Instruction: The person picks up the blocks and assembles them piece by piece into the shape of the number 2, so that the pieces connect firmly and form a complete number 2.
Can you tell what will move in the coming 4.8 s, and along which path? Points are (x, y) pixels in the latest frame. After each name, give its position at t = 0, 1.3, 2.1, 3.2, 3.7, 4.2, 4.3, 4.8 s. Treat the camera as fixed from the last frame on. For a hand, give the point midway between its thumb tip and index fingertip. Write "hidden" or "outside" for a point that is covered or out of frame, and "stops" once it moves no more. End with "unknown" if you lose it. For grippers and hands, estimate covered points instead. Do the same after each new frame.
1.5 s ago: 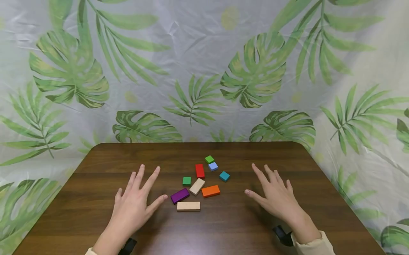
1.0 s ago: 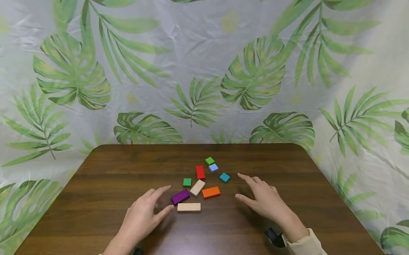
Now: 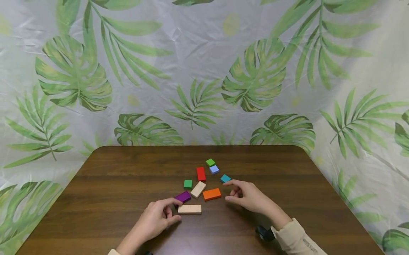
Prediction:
orange rectangular block: (212, 194) (212, 194) (211, 194) (214, 197) (216, 202) (216, 205) (216, 205) (212, 208)
right hand: (226, 190) (221, 191) (220, 191) (223, 195) (225, 200) (225, 203) (225, 203) (223, 207)

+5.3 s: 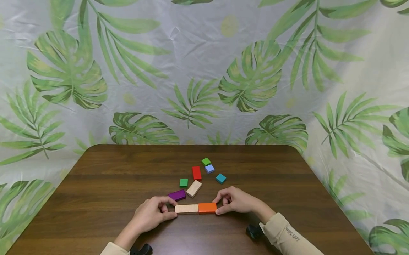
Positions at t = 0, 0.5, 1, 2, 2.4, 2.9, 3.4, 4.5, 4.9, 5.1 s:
right hand: (217, 207) (218, 208) (218, 208) (218, 208) (218, 205) (218, 204) (218, 201) (200, 185) (194, 185) (191, 186)

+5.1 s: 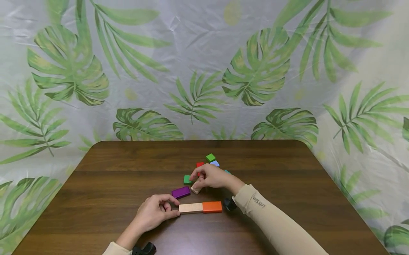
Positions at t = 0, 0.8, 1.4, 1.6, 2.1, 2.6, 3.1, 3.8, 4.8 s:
purple rectangular block: (181, 193) (181, 192) (189, 190) (190, 190) (187, 194) (186, 196) stops
short plain wooden block: (196, 188) hidden hidden hidden hidden hidden hidden hidden (205, 183)
right hand: (195, 184) (189, 189) (196, 186) (197, 186) (194, 189) (192, 191) (192, 193) (198, 187) (211, 179)

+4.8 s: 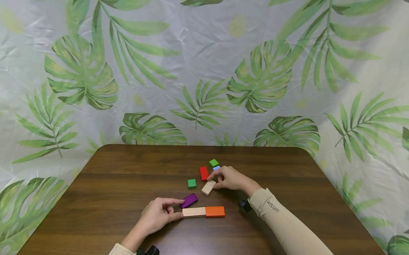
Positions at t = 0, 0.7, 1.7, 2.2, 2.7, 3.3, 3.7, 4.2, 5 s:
right hand: (214, 184) (211, 185) (208, 189) (208, 190) (208, 189) (219, 179) (227, 177) (230, 179) (230, 179)

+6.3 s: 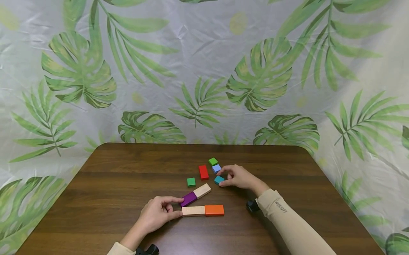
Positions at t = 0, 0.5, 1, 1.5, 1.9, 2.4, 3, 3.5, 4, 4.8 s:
teal square block: (219, 180) (214, 181) stops
right hand: (221, 179) (216, 181) (214, 181) (213, 181) (213, 181) (213, 179) (220, 169) stops

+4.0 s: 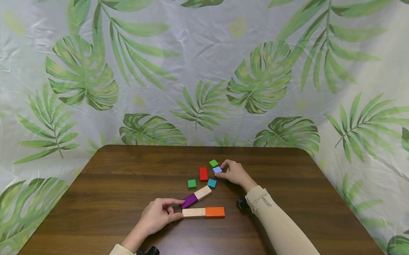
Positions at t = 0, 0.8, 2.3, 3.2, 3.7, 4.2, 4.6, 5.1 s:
light blue square block: (217, 170) (217, 170) (212, 173) stops

